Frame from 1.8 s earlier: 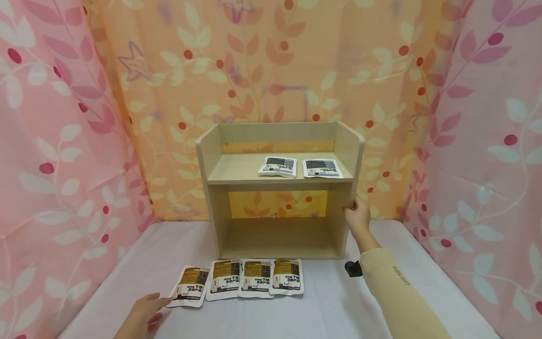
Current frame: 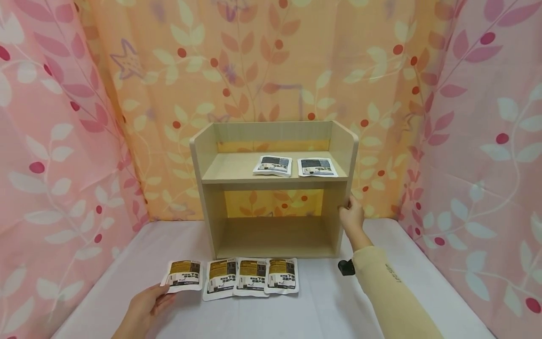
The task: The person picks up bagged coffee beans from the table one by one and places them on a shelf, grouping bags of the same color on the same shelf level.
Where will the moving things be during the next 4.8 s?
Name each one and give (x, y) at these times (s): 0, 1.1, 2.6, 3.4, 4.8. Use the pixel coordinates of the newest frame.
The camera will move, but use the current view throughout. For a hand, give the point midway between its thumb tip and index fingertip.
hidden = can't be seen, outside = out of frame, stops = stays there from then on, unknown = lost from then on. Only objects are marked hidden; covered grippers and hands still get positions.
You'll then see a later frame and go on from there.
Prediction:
white and gold coffee bag: (184, 275) (216, 266) (231, 254) (234, 246) (233, 244)
left hand: (165, 288) (194, 275) (215, 260) (220, 258) (211, 253)

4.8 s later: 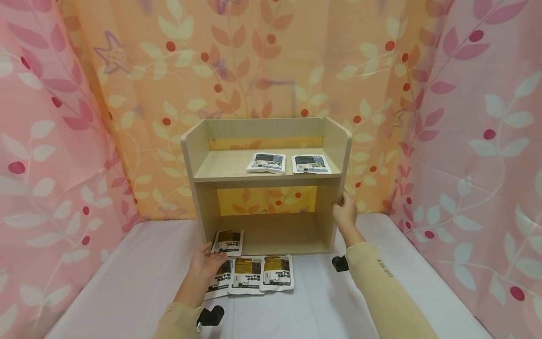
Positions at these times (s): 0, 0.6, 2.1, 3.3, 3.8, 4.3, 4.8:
white and gold coffee bag: (221, 280) (221, 280) (215, 279) (208, 284) (203, 281) (215, 274) (228, 267)
left hand: (205, 253) (191, 261) (199, 291) (192, 295) (185, 291) (197, 283) (209, 275)

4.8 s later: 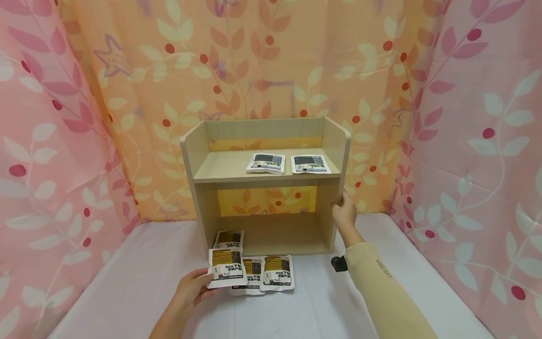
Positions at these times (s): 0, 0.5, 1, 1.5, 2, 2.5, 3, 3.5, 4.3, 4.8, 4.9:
white and gold coffee bag: (227, 267) (236, 265) (244, 260) (249, 256) (254, 253) (256, 246) stops
left hand: (209, 276) (219, 272) (229, 265) (232, 260) (236, 255) (239, 252) (241, 248) (246, 246) (229, 256) (222, 274) (221, 277)

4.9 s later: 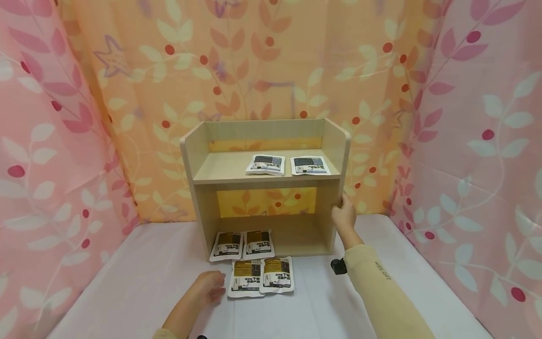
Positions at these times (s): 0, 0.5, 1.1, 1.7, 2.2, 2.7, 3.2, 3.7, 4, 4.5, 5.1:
white and gold coffee bag: (246, 279) (246, 279) (247, 278) (246, 276) (244, 278) (241, 278) (243, 275) (238, 278) (244, 274) (249, 265) (265, 256)
left hand: (221, 278) (228, 288) (230, 295) (231, 292) (226, 290) (222, 290) (222, 288) (216, 292) (222, 288) (229, 277) (247, 267)

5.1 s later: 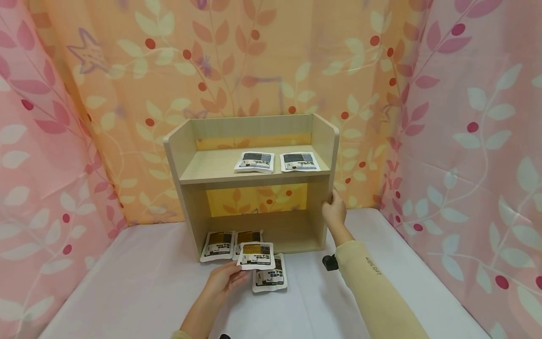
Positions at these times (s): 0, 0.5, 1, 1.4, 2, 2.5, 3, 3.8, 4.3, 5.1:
white and gold coffee bag: (256, 255) (265, 251) (273, 247) (277, 244) (277, 239) stops
left hand: (238, 267) (248, 260) (257, 254) (261, 248) (263, 245) (261, 245) (263, 246) (256, 250) (245, 258) (242, 275)

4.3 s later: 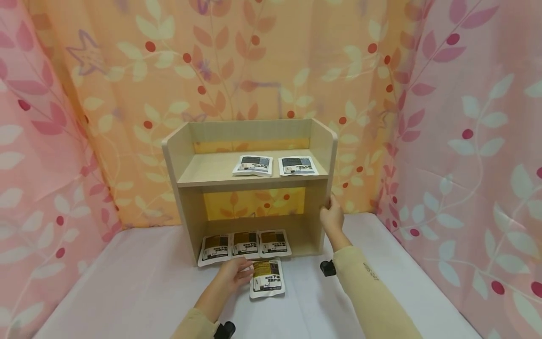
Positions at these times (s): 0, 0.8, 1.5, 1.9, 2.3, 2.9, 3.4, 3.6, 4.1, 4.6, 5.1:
white and gold coffee bag: (267, 278) (267, 278) (267, 278) (267, 278) (266, 281) (277, 267) (284, 257) (285, 254) (288, 249) (291, 246) (296, 244)
left hand: (242, 262) (239, 280) (244, 288) (254, 291) (255, 290) (265, 275) (275, 265) (275, 261) (278, 255) (282, 252) (285, 247)

